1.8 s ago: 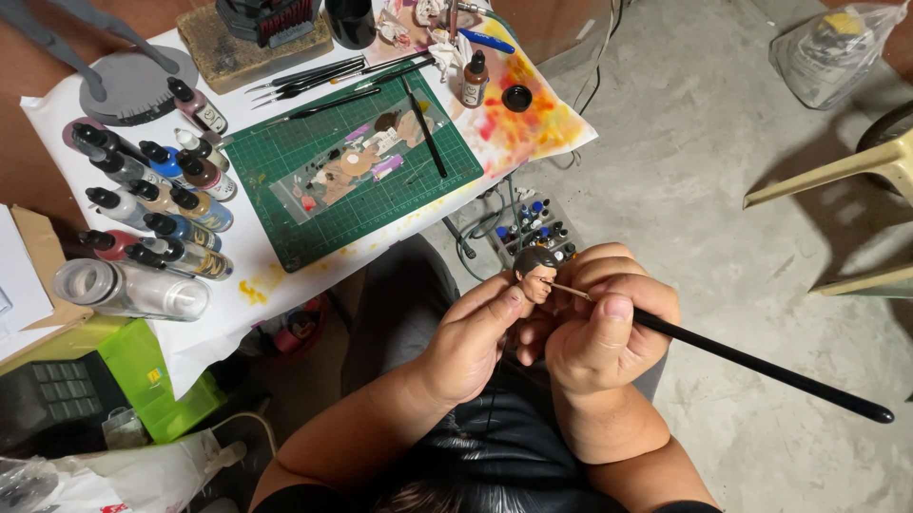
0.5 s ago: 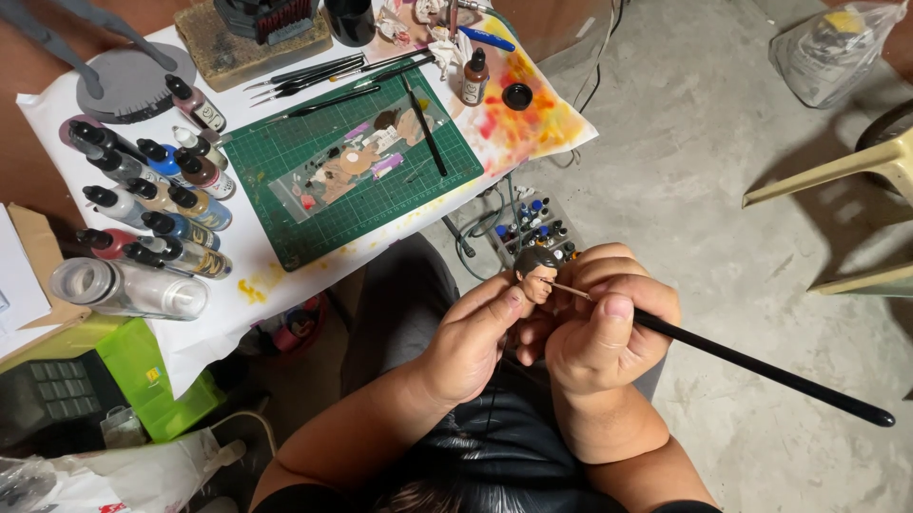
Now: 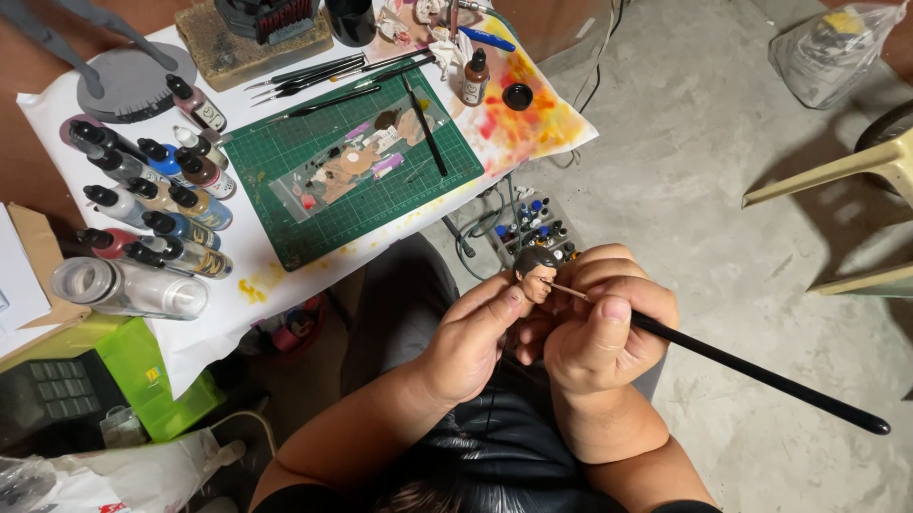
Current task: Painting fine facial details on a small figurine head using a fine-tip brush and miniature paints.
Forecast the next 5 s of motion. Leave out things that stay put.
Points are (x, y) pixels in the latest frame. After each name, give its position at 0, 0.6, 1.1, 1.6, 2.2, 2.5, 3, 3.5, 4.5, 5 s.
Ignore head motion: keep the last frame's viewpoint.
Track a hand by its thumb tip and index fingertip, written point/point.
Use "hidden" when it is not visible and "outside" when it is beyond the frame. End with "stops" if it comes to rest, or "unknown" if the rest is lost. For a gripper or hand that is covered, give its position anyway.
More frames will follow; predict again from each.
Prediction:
small dark-haired figurine head on a stick: (535, 275) (536, 275) (535, 276) (535, 275) (534, 275) (533, 276) (521, 277) (513, 274) (431, 232) (406, 226)
long black fine-tip paintbrush: (716, 355) (716, 356) (714, 356) (713, 357) (712, 357) (720, 370) (729, 395) (726, 383) (754, 328) (761, 331)
left hand: (520, 295)/(544, 298) (522, 294)/(545, 301) (522, 295)/(547, 300) (522, 294)/(547, 299) (521, 293)/(546, 300) (517, 296)/(535, 304) (510, 293)/(523, 304) (507, 291)/(528, 298) (437, 247)/(453, 259) (406, 239)/(430, 247)
right hand: (617, 293)/(592, 305) (618, 294)/(593, 305) (615, 295)/(591, 304) (614, 294)/(589, 303) (617, 294)/(589, 302) (630, 311)/(596, 316) (660, 353)/(627, 339) (657, 334)/(625, 324) (693, 286)/(677, 280) (692, 284)/(681, 281)

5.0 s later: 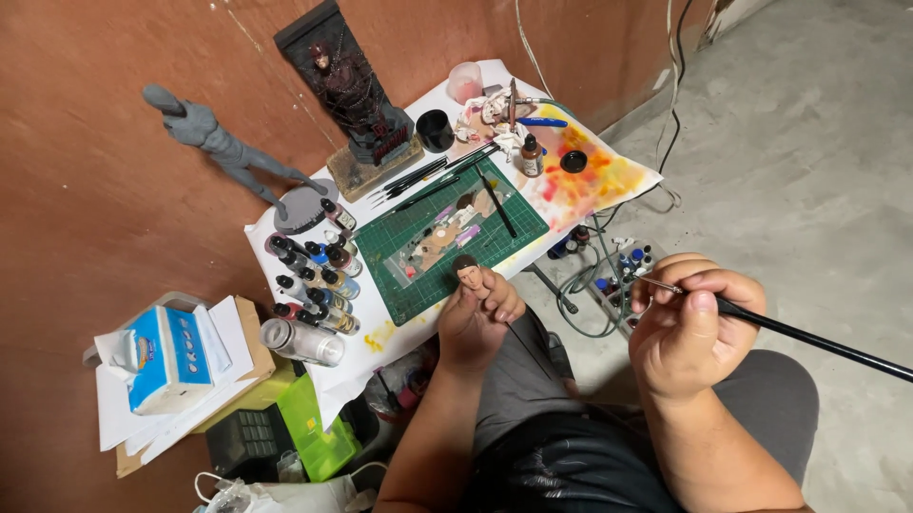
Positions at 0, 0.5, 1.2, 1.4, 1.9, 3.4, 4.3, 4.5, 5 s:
small dark-haired figurine head on a stick: (468, 274) (462, 270) (467, 272) (470, 273) (473, 270) (452, 284) (385, 297) stops
long black fine-tip paintbrush: (782, 328) (785, 336) (779, 333) (778, 329) (781, 329) (766, 325) (624, 134) (605, 133) (611, 137)
left hand: (468, 284)/(489, 289) (466, 283)/(484, 280) (471, 285)/(488, 286) (476, 285)/(487, 287) (474, 284)/(481, 287) (453, 295)/(477, 290) (392, 303)/(393, 314) (384, 301)/(396, 298) (390, 302)/(393, 317)
right hand: (702, 291)/(696, 291) (705, 292)/(716, 293) (706, 299)/(711, 291) (706, 298)/(712, 289) (714, 297)/(715, 289) (699, 287)/(703, 281) (596, 144)/(597, 142) (584, 144)/(583, 143) (590, 146)/(588, 145)

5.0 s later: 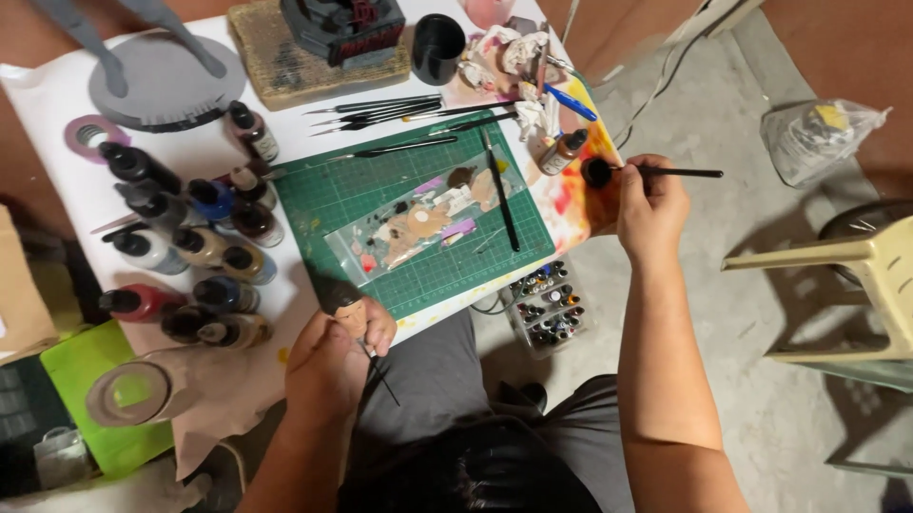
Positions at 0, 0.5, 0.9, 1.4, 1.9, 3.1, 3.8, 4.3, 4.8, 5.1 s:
small dark-haired figurine head on a stick: (347, 311) (343, 308) (343, 307) (347, 307) (336, 308) (334, 304) (603, 446) (646, 457) stops
long black fine-tip paintbrush: (663, 171) (524, 206) (464, 195) (464, 191) (421, 210) (503, 249) outside outside outside outside
left hand: (350, 327)/(353, 351) (334, 325)/(352, 338) (329, 323)/(353, 335) (334, 323)/(357, 335) (328, 324)/(349, 336) (327, 323)/(347, 334) (594, 484)/(628, 467) (635, 485)/(654, 479) (626, 478)/(648, 474) (630, 483)/(648, 483)
right hand: (633, 169)/(630, 166) (478, 200)/(469, 206) (429, 190)/(424, 198) (432, 187)/(424, 195) (386, 209)/(381, 217) (468, 240)/(463, 227) outside outside outside outside

